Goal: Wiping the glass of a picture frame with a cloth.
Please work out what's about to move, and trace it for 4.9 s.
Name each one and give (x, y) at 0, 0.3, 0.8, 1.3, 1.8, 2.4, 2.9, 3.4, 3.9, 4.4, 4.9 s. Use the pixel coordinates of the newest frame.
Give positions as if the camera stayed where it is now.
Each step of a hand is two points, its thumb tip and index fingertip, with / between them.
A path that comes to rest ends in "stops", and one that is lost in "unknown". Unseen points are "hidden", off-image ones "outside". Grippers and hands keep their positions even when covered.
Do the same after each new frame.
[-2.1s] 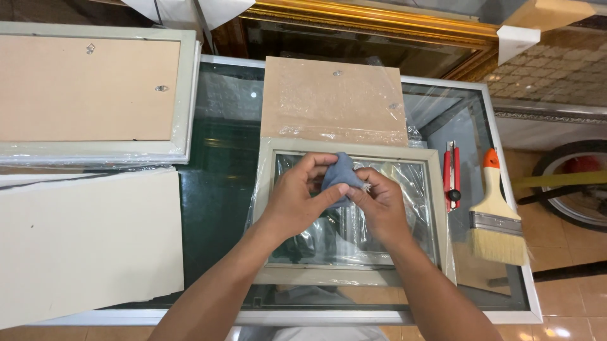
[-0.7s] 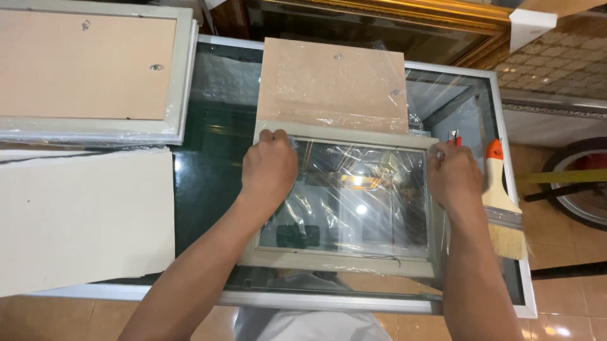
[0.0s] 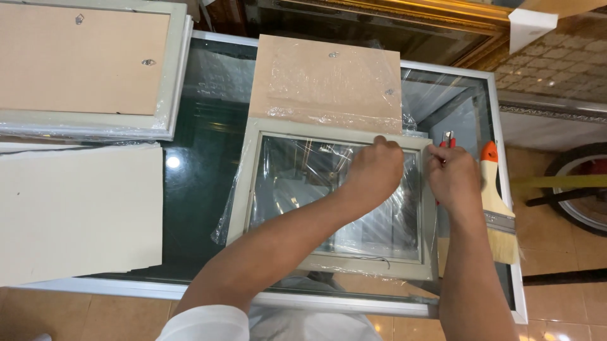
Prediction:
small blue cloth: (347, 169) (375, 181) (423, 203) (392, 254) (260, 242) (336, 218) (394, 200) (280, 185) hidden hidden hidden
left hand: (388, 157)/(385, 159) (422, 155)/(416, 159) (412, 211)/(411, 215) (384, 245)/(387, 253) (258, 235)/(260, 244) (371, 226)/(362, 231) (387, 208)/(389, 211) (263, 198)/(263, 190) (393, 197)/(389, 200) (349, 190)/(346, 188) (309, 165)/(302, 162)

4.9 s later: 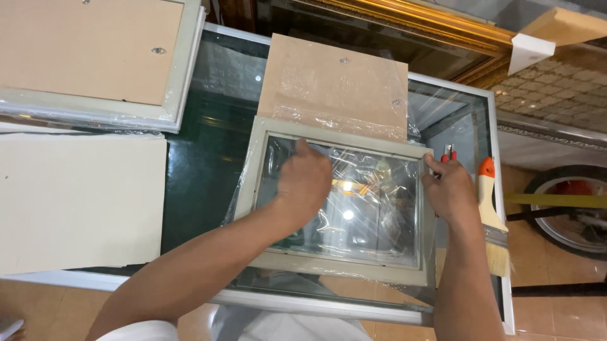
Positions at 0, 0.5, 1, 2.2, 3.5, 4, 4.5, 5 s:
small blue cloth: hidden hidden (418, 207) (419, 160) (286, 153) (262, 194) (411, 221) (263, 204)
left hand: (313, 165)/(306, 161) (414, 179)/(410, 180) (401, 216)/(402, 214) (260, 113)/(252, 106) (261, 118)/(257, 119) (260, 117)/(257, 119) (265, 118)/(255, 118) (259, 118)/(255, 120)
right hand: (427, 177)/(426, 160) (427, 176)/(426, 159) (427, 177)/(427, 160) (418, 168)/(430, 147) (289, 164)/(287, 148) (269, 206)/(262, 193) (412, 238)/(421, 206) (267, 217)/(267, 193)

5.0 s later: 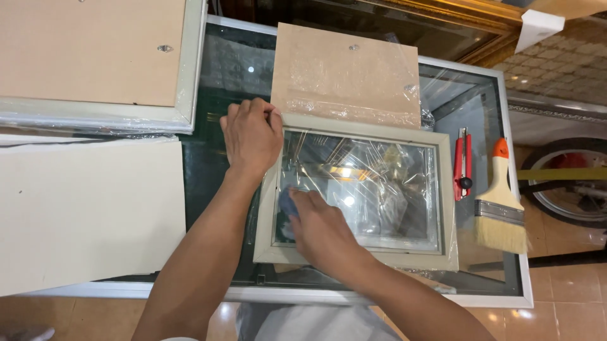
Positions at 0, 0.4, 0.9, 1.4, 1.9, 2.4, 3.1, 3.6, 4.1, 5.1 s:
small blue cloth: (287, 204) (436, 208) (289, 190) (396, 187) (357, 177) (335, 158) (292, 232) (290, 149) (431, 165) (284, 195)
right hand: (293, 217)/(290, 192) (435, 221)/(443, 191) (290, 199)/(282, 173) (394, 198)/(402, 176) (357, 181)/(358, 153) (333, 172)/(342, 150) (305, 240)/(289, 224) (305, 158)/(289, 142) (444, 180)/(433, 162) (299, 217)/(290, 183)

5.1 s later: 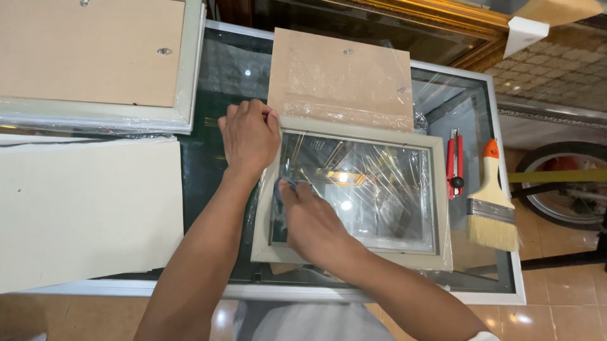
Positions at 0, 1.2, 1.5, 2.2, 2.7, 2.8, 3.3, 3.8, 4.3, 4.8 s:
small blue cloth: (281, 194) (363, 185) (397, 182) (392, 172) (299, 149) (291, 144) (289, 236) (346, 173) (373, 189) (322, 142)
left hand: (273, 116)/(268, 119) (274, 118)/(268, 120) (273, 115)/(269, 119) (271, 116)/(270, 119) (276, 117)/(272, 119) (276, 117)/(271, 119) (275, 116)/(271, 115) (352, 183)/(350, 164) (368, 189)/(370, 172) (322, 154)/(320, 134)
right hand: (295, 215)/(286, 182) (364, 197)/(364, 166) (393, 196)/(402, 167) (389, 182)/(398, 152) (308, 159)/(303, 135) (302, 149)/(294, 132) (314, 239)/(285, 226) (359, 183)/(360, 157) (379, 173)/(378, 156) (405, 163)/(408, 150)

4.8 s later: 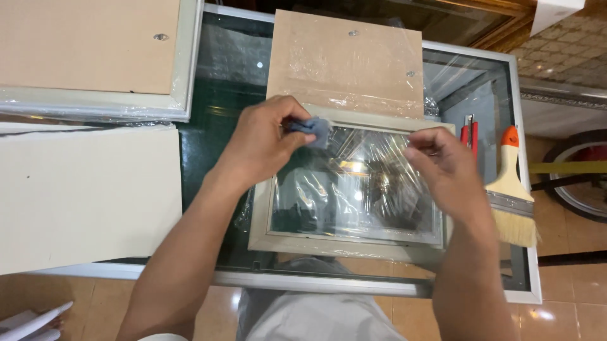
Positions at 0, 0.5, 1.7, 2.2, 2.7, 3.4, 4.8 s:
small blue cloth: (312, 131) (314, 140) (308, 163) (302, 173) (297, 183) hidden hidden
left hand: (312, 144)/(309, 123) (302, 146)/(312, 136) (299, 166)/(308, 160) (437, 168)/(447, 157) (282, 184)/(301, 179) (441, 190)/(444, 195) (438, 208)/(441, 212)
right hand: (404, 153)/(408, 138) (439, 140)/(446, 135) (444, 141)/(443, 126) (438, 141)/(438, 126) (445, 139)/(444, 125) (439, 141)/(438, 127) (438, 139)/(438, 127)

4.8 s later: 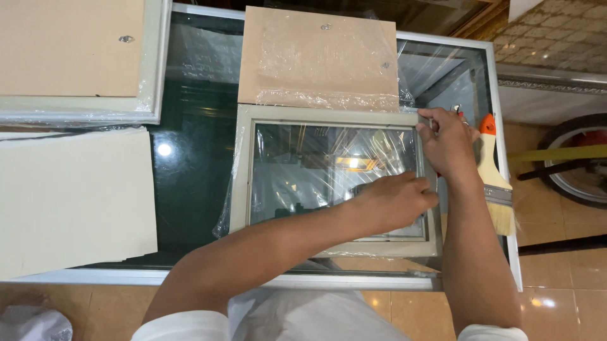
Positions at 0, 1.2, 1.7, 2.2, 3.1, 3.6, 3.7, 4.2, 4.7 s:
small blue cloth: hidden hidden hidden hidden hidden (303, 135) (283, 134) (275, 144) (272, 152)
left hand: (416, 199)/(420, 202) (345, 213)/(351, 219) (414, 213)/(419, 212) (407, 159)/(414, 150) (363, 138)/(374, 128) (282, 131)/(295, 122) (266, 131)/(271, 117) (264, 147)/(272, 131) (264, 155)/(271, 140)

